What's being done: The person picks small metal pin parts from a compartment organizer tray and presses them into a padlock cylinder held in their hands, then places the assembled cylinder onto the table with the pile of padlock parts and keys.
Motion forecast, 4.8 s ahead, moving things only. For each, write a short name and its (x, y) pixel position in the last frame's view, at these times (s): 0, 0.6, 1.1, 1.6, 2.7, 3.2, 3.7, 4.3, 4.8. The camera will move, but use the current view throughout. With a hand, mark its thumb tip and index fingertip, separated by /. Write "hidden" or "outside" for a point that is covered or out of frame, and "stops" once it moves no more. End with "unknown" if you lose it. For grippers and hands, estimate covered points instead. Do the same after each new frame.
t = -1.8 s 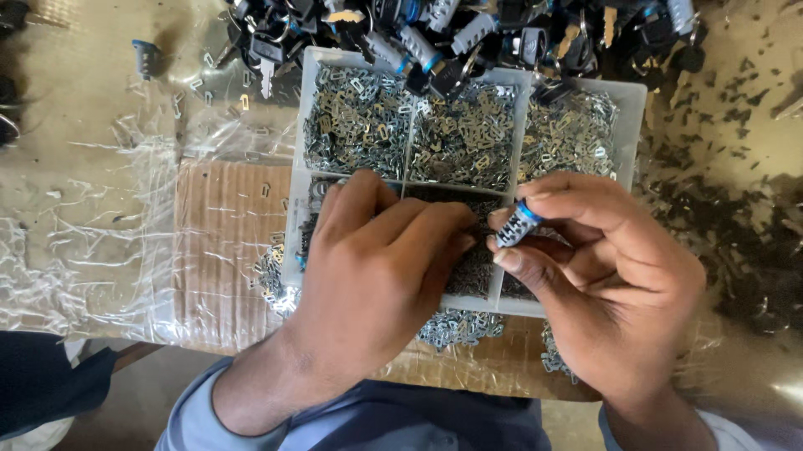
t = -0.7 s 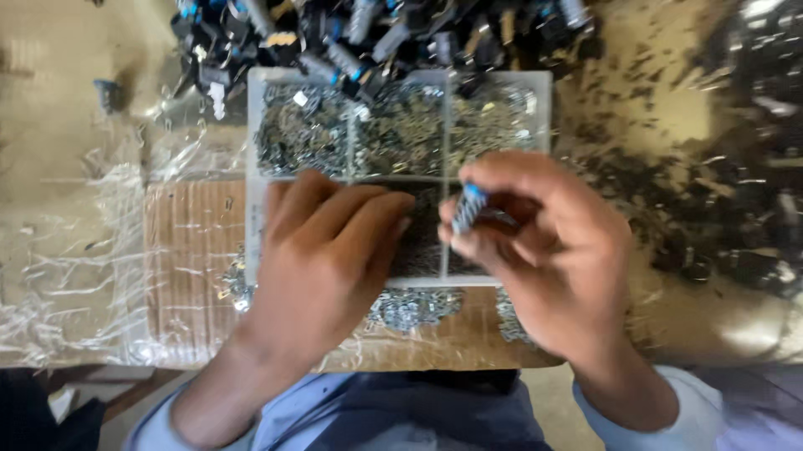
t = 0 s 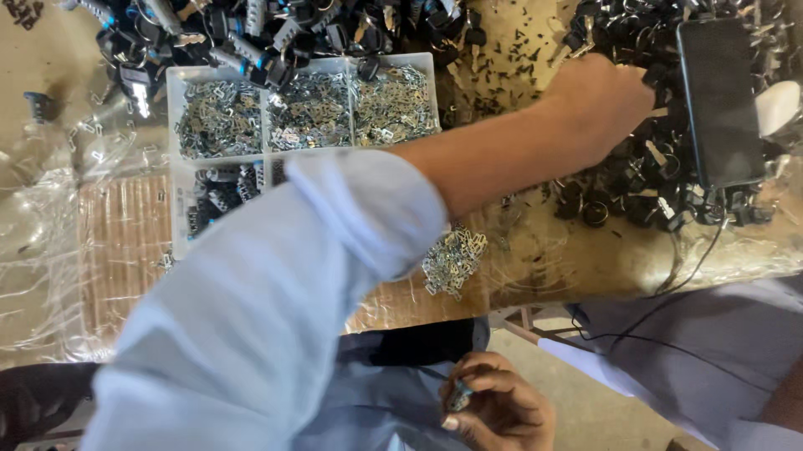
grey lock cylinder with blue ring: (459, 396) (491, 347) (525, 284) (514, 348) (374, 392) (369, 382) (375, 400) (418, 388) (452, 403)
left hand: (606, 116)/(615, 105) (334, 388)/(339, 377) (443, 335)/(449, 313) (319, 364)/(330, 350) (289, 382)/(282, 355) (327, 414)/(330, 386) (285, 369)/(276, 349) (399, 385)/(393, 366) (401, 380)/(423, 337)
right hand: (454, 422)/(471, 387) (484, 368)/(507, 339) (509, 304)/(542, 282) (498, 373)/(528, 325) (370, 422)/(373, 371) (375, 414)/(378, 374) (371, 424)/(376, 377) (414, 415)/(421, 372) (439, 428)/(456, 385)

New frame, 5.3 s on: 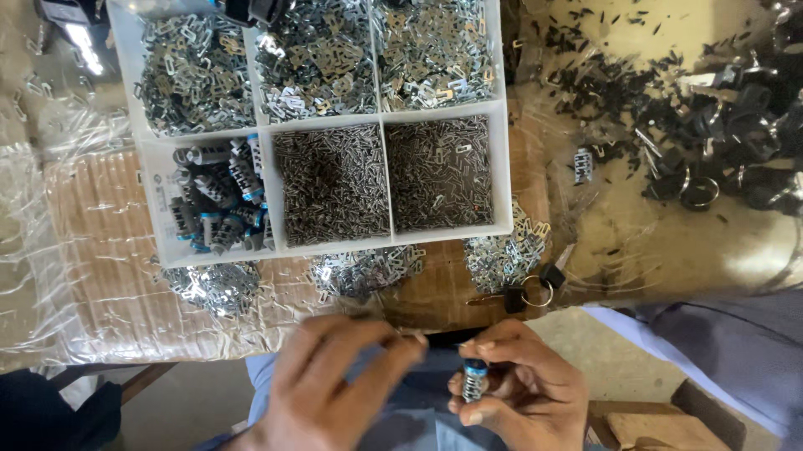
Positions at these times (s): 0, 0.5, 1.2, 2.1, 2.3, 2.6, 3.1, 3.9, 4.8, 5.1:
grey lock cylinder with blue ring: (473, 381) (438, 384) (457, 376) (445, 369) (444, 390) (515, 381) (524, 380) (456, 367) (449, 366) (443, 360)
left hand: (390, 372)/(402, 346) (410, 412)/(415, 397) (367, 356)/(377, 340) (412, 405)/(423, 386) (424, 402)/(426, 358) (446, 334)/(450, 293) (446, 346)/(443, 310) (426, 392)/(421, 386) (349, 346)/(348, 322) (413, 391)/(408, 384)
right hand: (464, 400)/(483, 354) (433, 396)/(436, 359) (445, 392)/(461, 348) (440, 382)/(448, 352) (445, 418)/(456, 388) (506, 410)/(531, 368) (511, 409)/(536, 362) (452, 388)/(466, 350) (436, 395)/(455, 340) (435, 388)/(451, 341)

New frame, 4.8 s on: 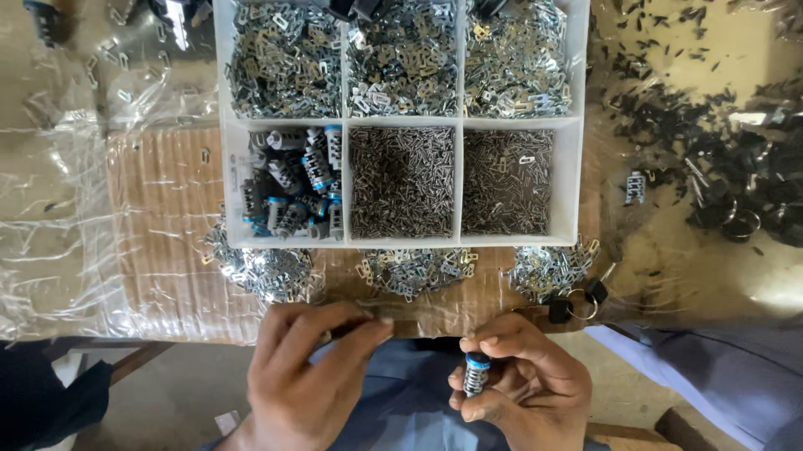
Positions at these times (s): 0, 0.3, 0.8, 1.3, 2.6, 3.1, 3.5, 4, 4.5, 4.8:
grey lock cylinder with blue ring: (476, 373) (470, 366) (469, 371) (597, 380) hidden hidden hidden hidden hidden hidden
grey lock cylinder with blue ring: hidden hidden hidden hidden hidden hidden (430, 223) (486, 167) (478, 162) (465, 177)
left hand: (385, 344)/(389, 320) (446, 394)/(444, 387) (461, 397)/(459, 390) (541, 379)/(570, 350) (323, 287)/(298, 232) (313, 194)/(312, 171) (408, 244)/(390, 221) (419, 192)/(411, 179) (434, 197)/(423, 175) (438, 184)/(431, 164)
right hand: (460, 401)/(484, 348) (460, 393)/(479, 348) (466, 396)/(484, 359) (572, 394)/(590, 356) (453, 381)/(443, 333) (412, 189)/(416, 138) (433, 211)/(423, 183) (472, 193)/(481, 147) (486, 189)/(490, 138) (474, 193)/(481, 149)

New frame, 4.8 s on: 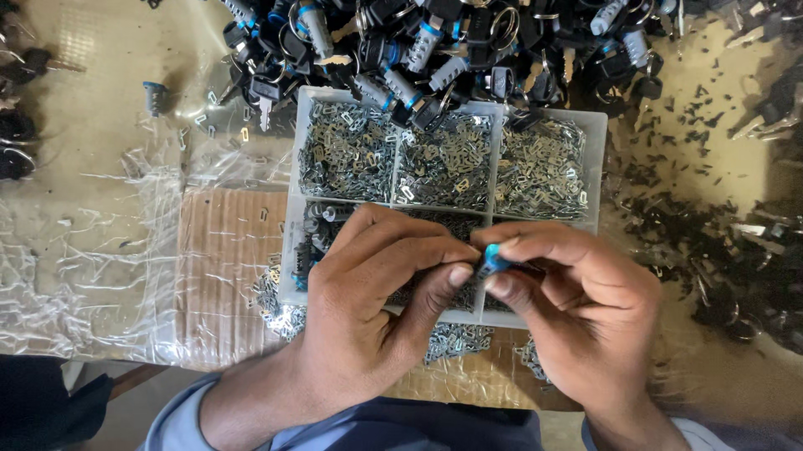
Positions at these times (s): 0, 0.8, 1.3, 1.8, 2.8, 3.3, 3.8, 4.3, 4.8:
grey lock cylinder with blue ring: (491, 261) (478, 264) (483, 268) (478, 272) (479, 267) (473, 266) (472, 266) (493, 250) (482, 265)
left hand: (469, 271)/(464, 253) (471, 282)/(459, 266) (465, 278)/(461, 260) (465, 282)/(456, 265) (453, 275)/(453, 255) (447, 276)/(440, 267) (450, 280)/(437, 267) (452, 261)/(447, 250) (454, 276)/(450, 255)
right hand: (497, 275)/(507, 239) (485, 287)/(497, 258) (487, 286)/(501, 253) (479, 288)/(488, 260) (492, 281)/(500, 242) (488, 285)/(485, 255) (479, 284)/(486, 257) (491, 270)/(507, 225) (494, 278)/(500, 247)

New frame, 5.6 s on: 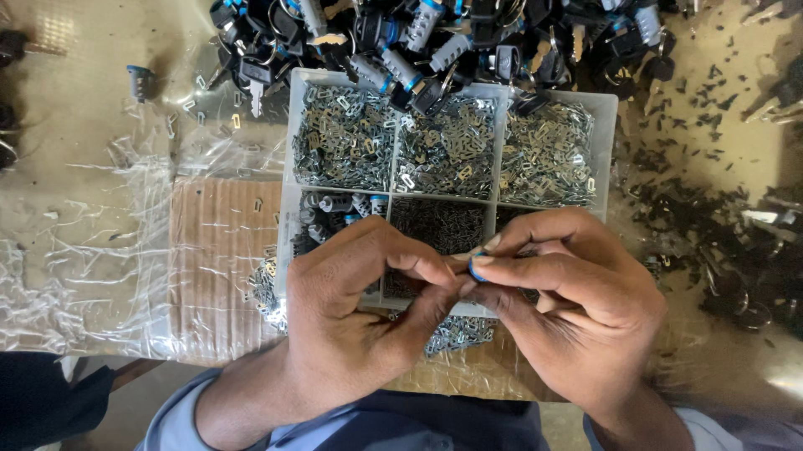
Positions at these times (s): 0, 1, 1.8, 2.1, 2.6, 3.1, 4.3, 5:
grey lock cylinder with blue ring: (476, 268) (476, 274) (495, 253) (497, 262) (499, 244) (593, 391) (690, 417) (540, 448)
left hand: (455, 284)/(443, 276) (466, 288)/(447, 266) (448, 256)/(455, 236) (462, 273)/(453, 258) (443, 260)/(447, 234) (457, 314)/(465, 294) (543, 401)/(569, 382) (402, 404)/(420, 384)
right hand: (479, 282)/(491, 258) (478, 278)/(487, 254) (501, 272)/(522, 235) (492, 269)/(515, 250) (499, 261)/(516, 216) (572, 405)/(613, 375) (659, 429)/(733, 416) outside/(561, 437)

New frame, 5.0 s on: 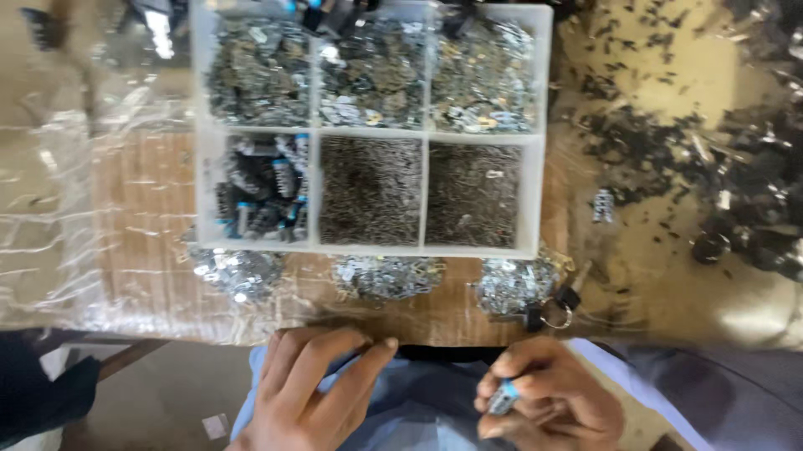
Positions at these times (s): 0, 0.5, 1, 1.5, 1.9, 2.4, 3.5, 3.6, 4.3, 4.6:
grey lock cylinder with blue ring: (504, 397) (447, 403) (459, 395) (450, 383) (431, 395) (466, 409) (393, 411) (397, 404) (407, 405) (436, 406)
left hand: (365, 364)/(379, 341) (373, 382)/(393, 323) (378, 390)/(392, 359) (412, 419)/(422, 391) (410, 400)/(410, 394) (418, 357)/(428, 328) (361, 409)/(349, 361) (359, 394)/(341, 350) (321, 366)/(315, 349) (396, 409)/(393, 390)
right hand: (495, 421)/(524, 384) (441, 428)/(456, 392) (456, 417)/(476, 366) (439, 410)/(454, 367) (425, 423)/(435, 384) (450, 431)/(475, 394) (396, 440)/(400, 392) (396, 437)/(400, 386) (403, 427)/(412, 384) (426, 427)/(442, 381)

